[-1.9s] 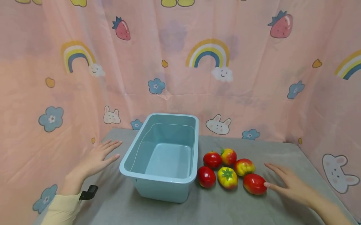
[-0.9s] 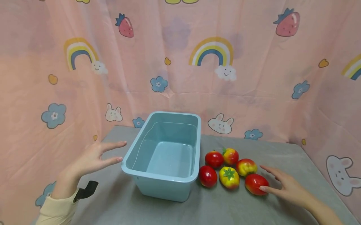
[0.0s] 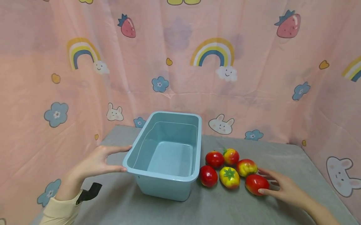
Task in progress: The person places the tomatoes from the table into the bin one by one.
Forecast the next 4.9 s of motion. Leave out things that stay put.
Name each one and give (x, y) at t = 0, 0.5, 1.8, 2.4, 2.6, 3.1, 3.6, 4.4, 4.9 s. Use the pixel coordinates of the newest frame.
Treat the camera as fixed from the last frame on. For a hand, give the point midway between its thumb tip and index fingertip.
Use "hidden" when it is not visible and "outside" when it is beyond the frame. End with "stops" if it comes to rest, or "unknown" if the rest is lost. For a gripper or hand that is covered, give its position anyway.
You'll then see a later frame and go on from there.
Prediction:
red tomato with yellow top: (257, 185) (257, 185) (257, 185) (259, 182) (258, 180) (256, 173) (254, 168) (249, 160) (245, 154)
right hand: (261, 177) (261, 181) (263, 182) (264, 178) (263, 176) (261, 169) (259, 165) (255, 157) (250, 152)

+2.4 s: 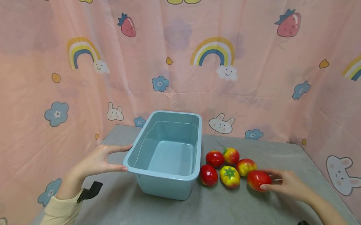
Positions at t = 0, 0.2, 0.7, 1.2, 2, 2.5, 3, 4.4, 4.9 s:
red tomato with yellow top: (259, 181) (258, 179) (256, 172) (254, 167) (250, 159) (245, 153) (240, 147) (221, 136) (213, 132)
right hand: (265, 177) (263, 175) (261, 168) (259, 164) (255, 157) (251, 151) (245, 145) (226, 134) (219, 131)

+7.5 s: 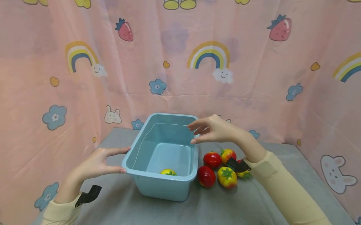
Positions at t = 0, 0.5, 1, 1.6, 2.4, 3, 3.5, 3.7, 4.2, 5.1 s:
right hand: (195, 135) (206, 138) (217, 141) (231, 145) (245, 150) (247, 152) (248, 156) (247, 158) (247, 161) (248, 165)

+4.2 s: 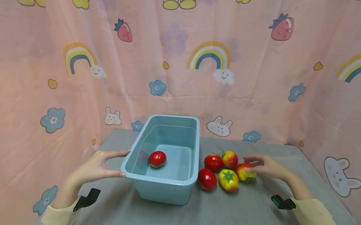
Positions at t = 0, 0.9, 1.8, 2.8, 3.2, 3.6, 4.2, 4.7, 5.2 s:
red and yellow tomato: (246, 172) (246, 171) (246, 172) (248, 166) (248, 164) (247, 162) (243, 155) (240, 152) (234, 149)
right hand: (248, 163) (250, 168) (251, 167) (254, 162) (253, 160) (251, 157) (248, 152) (244, 149) (238, 145)

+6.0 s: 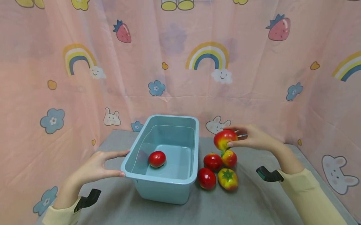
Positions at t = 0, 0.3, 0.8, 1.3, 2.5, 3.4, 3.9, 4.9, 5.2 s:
red and yellow tomato: (226, 140) (222, 138) (216, 134) (207, 132) (189, 130) (174, 135) (157, 171) stops
right hand: (230, 137) (228, 135) (221, 132) (213, 130) (195, 128) (179, 133) (182, 132) (204, 136) (210, 139)

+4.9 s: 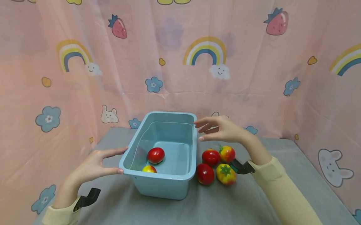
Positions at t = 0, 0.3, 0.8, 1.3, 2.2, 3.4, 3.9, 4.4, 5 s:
right hand: (202, 132) (208, 135) (214, 140) (220, 146) (227, 153) (233, 162) (233, 165) (232, 169) (230, 171)

